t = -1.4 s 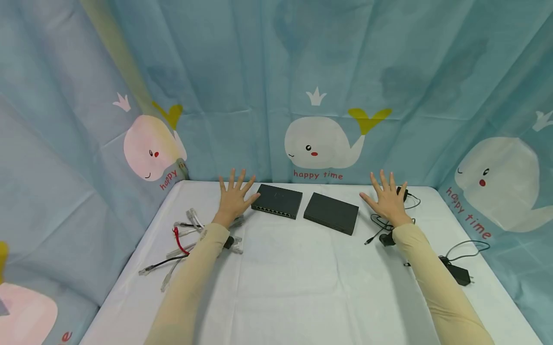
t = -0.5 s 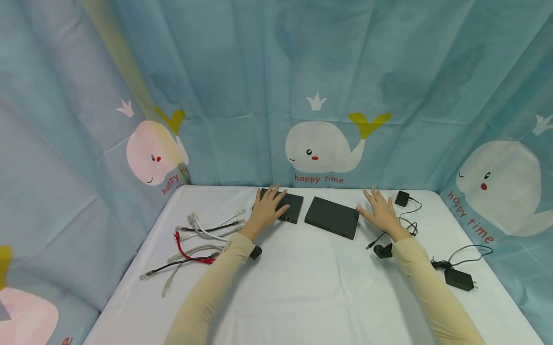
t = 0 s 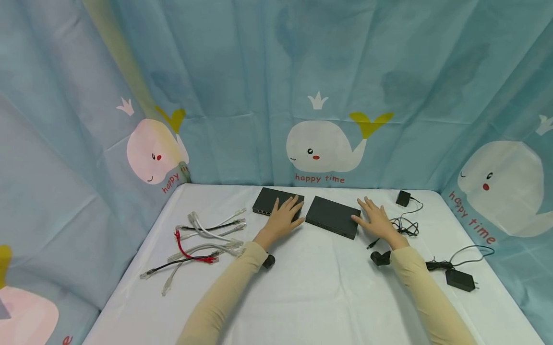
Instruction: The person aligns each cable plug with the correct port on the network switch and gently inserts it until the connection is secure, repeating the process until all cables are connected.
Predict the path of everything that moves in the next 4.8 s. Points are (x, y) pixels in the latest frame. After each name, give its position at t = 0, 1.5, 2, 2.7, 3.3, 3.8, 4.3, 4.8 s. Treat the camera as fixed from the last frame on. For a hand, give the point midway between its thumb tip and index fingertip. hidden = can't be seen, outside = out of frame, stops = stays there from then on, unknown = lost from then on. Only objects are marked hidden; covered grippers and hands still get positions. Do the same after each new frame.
black network switch: (333, 217) (333, 219) (332, 221) (330, 225) (328, 230) (326, 233) (325, 236) (322, 239)
left hand: (299, 212) (311, 226) (307, 230) (305, 235) (301, 241) unknown
right hand: (351, 209) (347, 220) (346, 222) (344, 226) unknown

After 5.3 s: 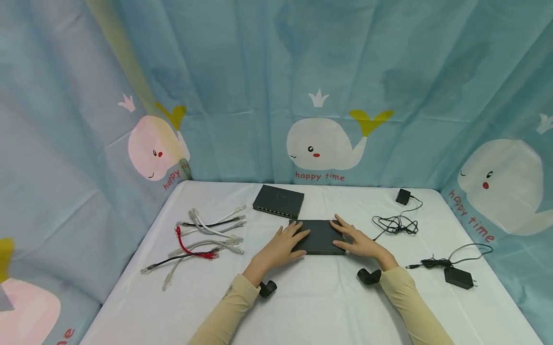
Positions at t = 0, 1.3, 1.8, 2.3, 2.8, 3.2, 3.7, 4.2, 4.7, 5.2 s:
black power adapter with cord: (398, 224) (398, 224) (398, 224) (398, 225) (401, 231) (398, 236) (392, 240) (387, 242) (383, 244) (380, 245)
right hand: (329, 234) (353, 231) (369, 241) (368, 246) (362, 249) (355, 250) (349, 256) (347, 265) (340, 266) (334, 265)

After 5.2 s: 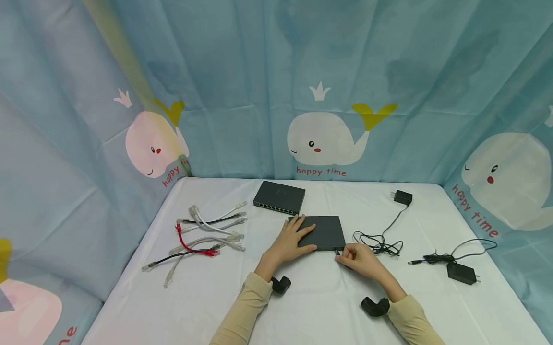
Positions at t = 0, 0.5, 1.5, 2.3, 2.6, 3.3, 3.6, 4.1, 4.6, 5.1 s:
left hand: (311, 237) (311, 240) (311, 241) (309, 239) (307, 239) (304, 241) (303, 240) (302, 242) (303, 247) (307, 252)
right hand: (336, 262) (334, 260) (332, 258) (333, 258) (335, 254) (337, 245) (336, 247) (332, 245) (333, 237) (333, 234)

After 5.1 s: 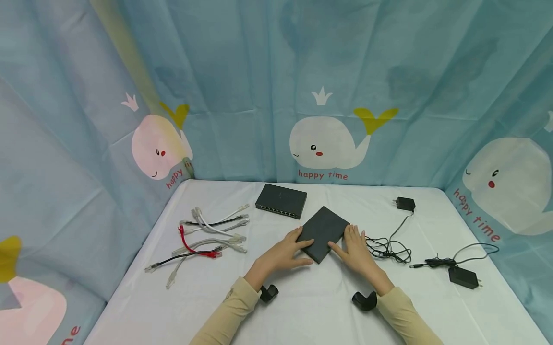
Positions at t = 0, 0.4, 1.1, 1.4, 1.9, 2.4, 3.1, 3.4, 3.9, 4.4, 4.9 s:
black network switch: (322, 234) (324, 234) (327, 233) (328, 233) stops
left hand: (308, 254) (312, 258) (318, 265) (321, 268) (330, 273) unknown

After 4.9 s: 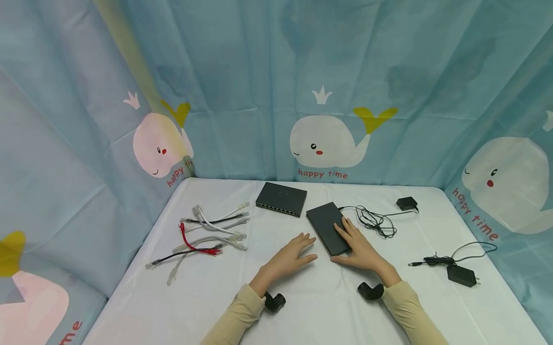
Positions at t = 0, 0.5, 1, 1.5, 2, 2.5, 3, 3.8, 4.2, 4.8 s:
gray ethernet cable: (209, 239) (209, 239) (209, 239) (210, 239) (211, 237) (215, 236) (221, 235) (244, 240) (253, 247) (265, 261)
left hand: (311, 249) (279, 242) (251, 242) (238, 250) (240, 235) (245, 233) (254, 229) (278, 241) (289, 245) (301, 255)

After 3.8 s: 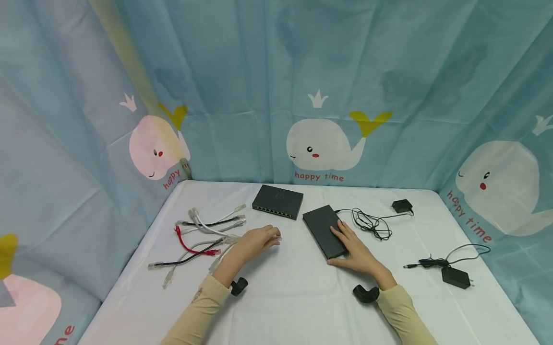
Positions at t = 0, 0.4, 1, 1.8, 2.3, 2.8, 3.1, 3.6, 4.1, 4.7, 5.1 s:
gray ethernet cable: (240, 242) (249, 250) (262, 263) (272, 268) (278, 267) (285, 263) (286, 261) (288, 261) (290, 264) stops
left hand: (274, 243) (285, 247) (298, 257) (308, 261) (313, 252) (315, 243) (317, 240) (319, 243) (323, 252) (323, 249) (324, 246)

